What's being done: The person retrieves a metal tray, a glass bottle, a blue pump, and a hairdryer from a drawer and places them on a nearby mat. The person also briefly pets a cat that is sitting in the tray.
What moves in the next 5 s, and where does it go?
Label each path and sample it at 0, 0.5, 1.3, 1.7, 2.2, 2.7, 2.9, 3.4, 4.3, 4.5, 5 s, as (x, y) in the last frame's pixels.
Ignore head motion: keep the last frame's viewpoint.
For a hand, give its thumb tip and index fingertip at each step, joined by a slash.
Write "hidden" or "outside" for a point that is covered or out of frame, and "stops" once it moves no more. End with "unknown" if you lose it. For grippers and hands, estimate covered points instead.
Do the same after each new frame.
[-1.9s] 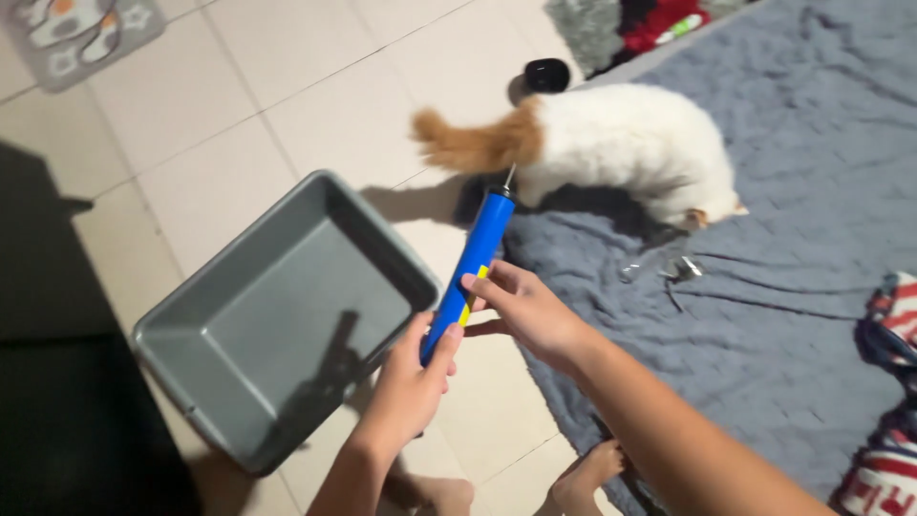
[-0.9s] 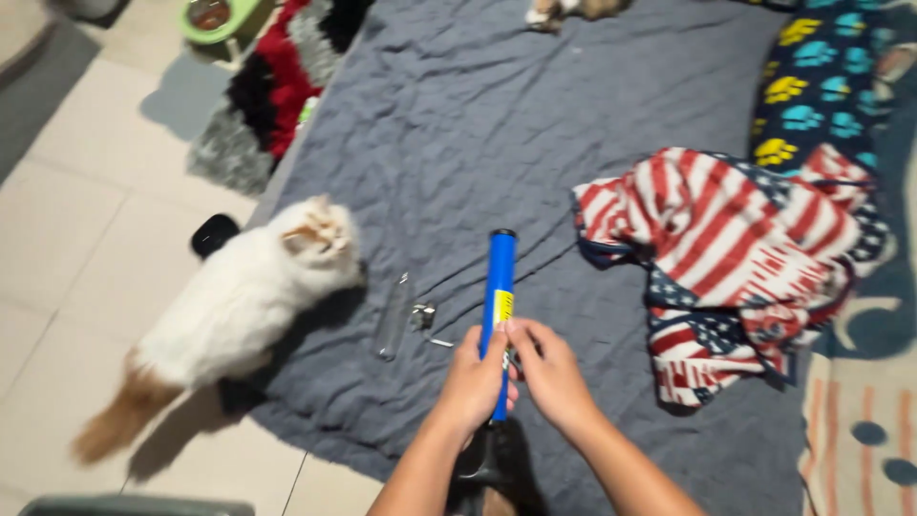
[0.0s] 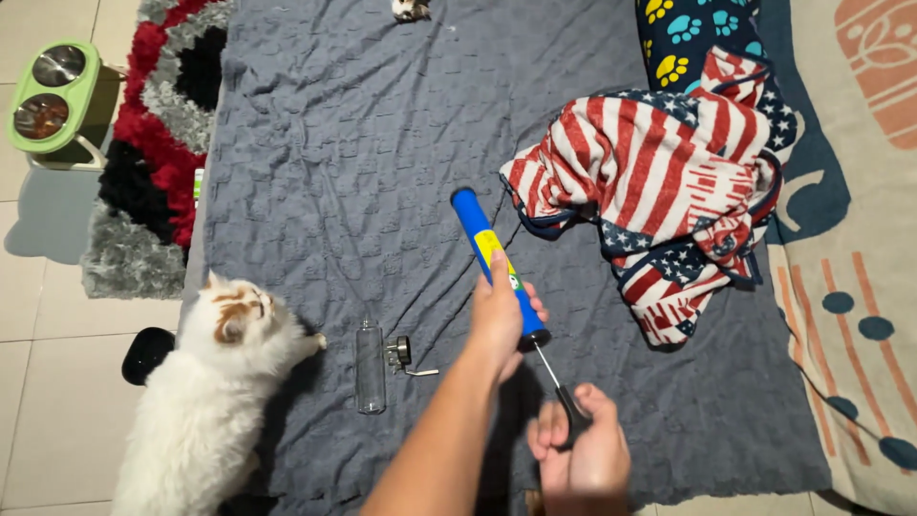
blue ball pump: (497, 265) (467, 245) (434, 267) (401, 288) (391, 282) (283, 277) (295, 276) (433, 310) (477, 332) (482, 336) (482, 342)
left hand: (496, 253)/(513, 275) (467, 241)/(479, 258) (442, 267)/(452, 284) (409, 295)/(422, 302) (323, 328)/(330, 330) (200, 365)/(206, 361) (209, 368)/(213, 363) (348, 357)/(341, 351) (411, 356)/(390, 343) (416, 360)/(396, 347) (435, 371)/(422, 343)
right hand: (582, 391)/(575, 397) (563, 403)/(563, 392) (482, 346)/(472, 347) (415, 356)/(418, 345) (412, 341)/(431, 326) (349, 320)/(372, 294) (353, 321)/(374, 298) (447, 358)/(466, 342) (481, 370)/(492, 360) (484, 373)/(494, 366) (487, 370)/(482, 359)

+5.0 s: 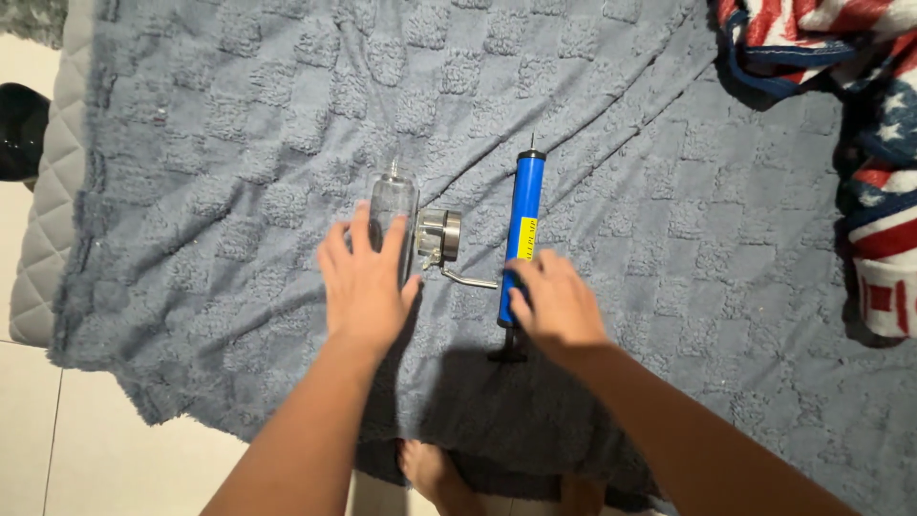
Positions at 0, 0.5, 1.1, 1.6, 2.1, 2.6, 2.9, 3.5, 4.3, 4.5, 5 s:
blue ball pump: (520, 238) (519, 396) stops
left hand: (414, 280)/(398, 222) (339, 262)/(306, 192) unknown
right hand: (513, 293)/(506, 273) (524, 273)/(536, 215) unknown

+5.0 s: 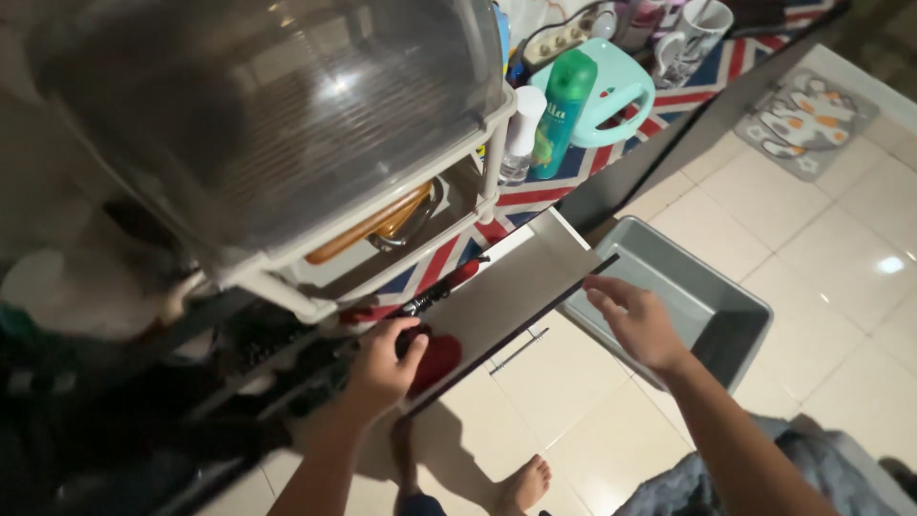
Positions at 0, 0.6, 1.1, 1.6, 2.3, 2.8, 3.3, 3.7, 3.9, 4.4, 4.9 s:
red and black corded hairdryer: (427, 298) (427, 298) (427, 298) (427, 298) (427, 298) (444, 303) (441, 303) (444, 303) (448, 303) (467, 297) (486, 294)
left hand: (421, 338)/(416, 321) (422, 357)/(427, 334) (419, 371)/(433, 342) (423, 361)/(444, 332) (449, 349)/(480, 303) (449, 330)/(438, 284) (444, 323)/(435, 277) (447, 322)/(440, 275) (450, 322)/(444, 274) (467, 314)/(470, 281) (493, 306)/(492, 270)
right hand: (595, 291)/(584, 282) (498, 362)/(518, 340) (488, 368)/(521, 347) (504, 384)/(529, 358) (485, 388)/(524, 359) (502, 400)/(543, 378) (500, 407)/(541, 383) (503, 410)/(544, 387) (501, 412)/(543, 390) (507, 416)/(546, 394) (512, 418)/(549, 397)

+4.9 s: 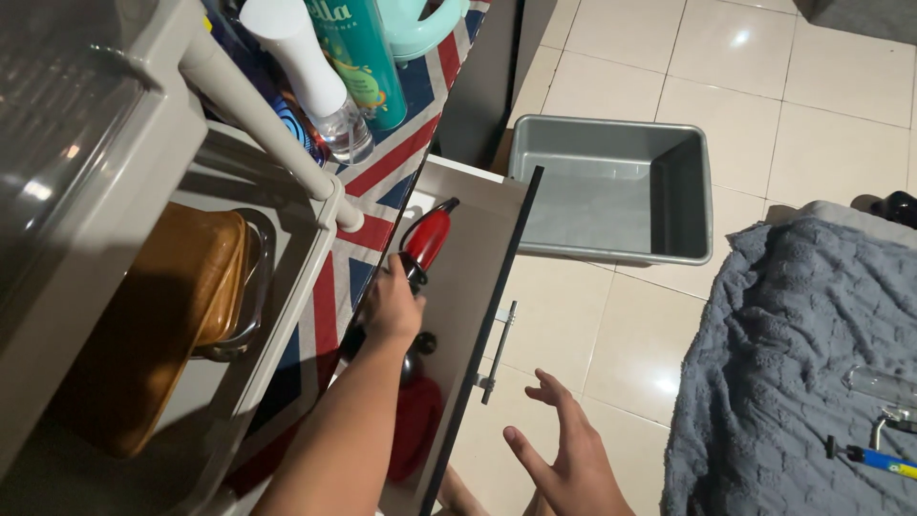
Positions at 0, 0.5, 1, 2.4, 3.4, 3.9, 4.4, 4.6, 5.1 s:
red and black corded hairdryer: (401, 294) (414, 287) (412, 289) (515, 76) (753, 161) (685, 304) (613, 315) (605, 257) (600, 168)
left hand: (421, 299)/(395, 259) (433, 295)/(407, 258) (432, 295)/(406, 255) outside (788, 35)/(686, 41) (631, 160)/(571, 164) (628, 177)/(610, 202) (621, 136)/(606, 175) outside/(531, 121)
right hand: (511, 433)/(538, 374) (511, 441)/(538, 381) (513, 434)/(538, 376) (610, 456)/(696, 309) outside outside outside outside (725, 423)/(710, 409)

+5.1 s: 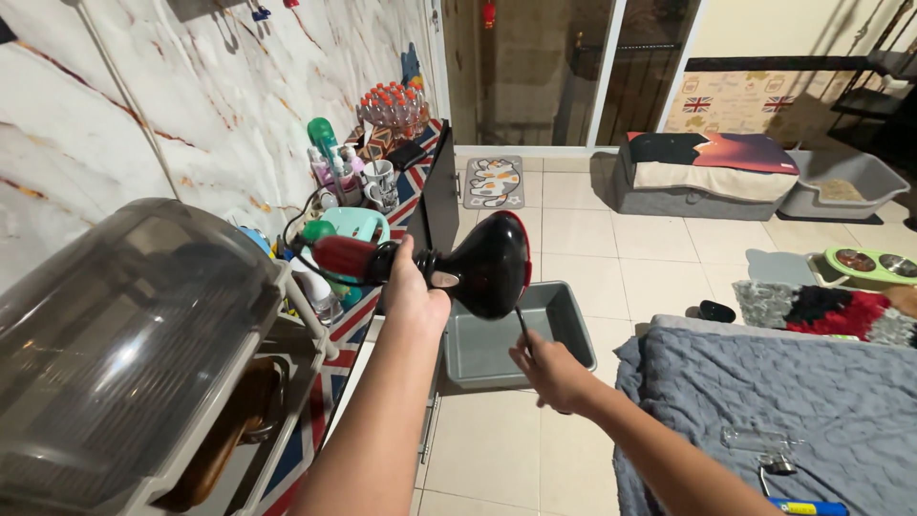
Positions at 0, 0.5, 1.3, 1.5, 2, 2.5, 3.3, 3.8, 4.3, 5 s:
red and black corded hairdryer: (433, 268) (408, 290) (454, 312) (459, 296) (442, 287) (441, 289) (437, 320) (462, 334) (511, 396) (495, 410)
left hand: (408, 232)/(412, 261) (390, 255)/(397, 276) (450, 268)/(449, 287) (442, 250)/(445, 272) (412, 262)/(425, 277) (413, 258)/(428, 284) (424, 276)/(424, 294) (484, 306)/(475, 311) (542, 431)/(527, 389) (518, 442)/(515, 401)
right hand: (516, 352)/(518, 355) (513, 404)/(539, 410) (603, 276)/(587, 264) (559, 335)/(549, 339) (503, 340)/(501, 350) (526, 331)/(520, 312) (555, 281)/(573, 285) (576, 270)/(571, 271) (558, 284)/(585, 289) (562, 426)/(545, 388)

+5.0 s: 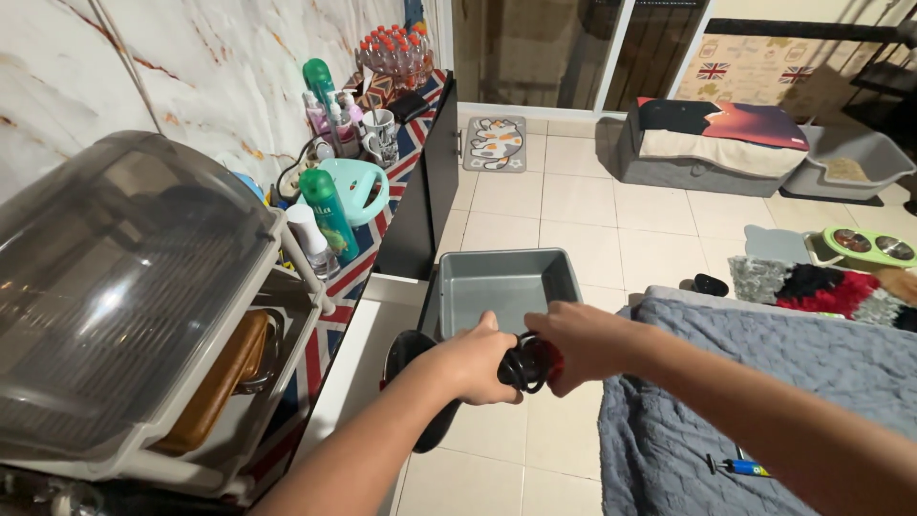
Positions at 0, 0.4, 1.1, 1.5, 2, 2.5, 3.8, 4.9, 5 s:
red and black corded hairdryer: (490, 370) (486, 341) (495, 323) (490, 340) (450, 270) (482, 246) (460, 258) (439, 271) (437, 262)
left hand: (512, 402)/(511, 362) (502, 392)/(503, 284) (481, 344)/(486, 284) (474, 355)/(488, 297) (454, 296)/(443, 289) (469, 274)/(468, 257) (452, 285)/(448, 269) (428, 293)/(431, 275) (429, 287)/(428, 268)
right hand: (557, 389)/(541, 351) (564, 364)/(554, 325) (554, 344)/(566, 314) (609, 209)/(628, 210) (667, 275)/(698, 297) (581, 269)/(565, 300) (545, 326)/(578, 343) (582, 277)/(595, 290) (586, 312)/(595, 320)

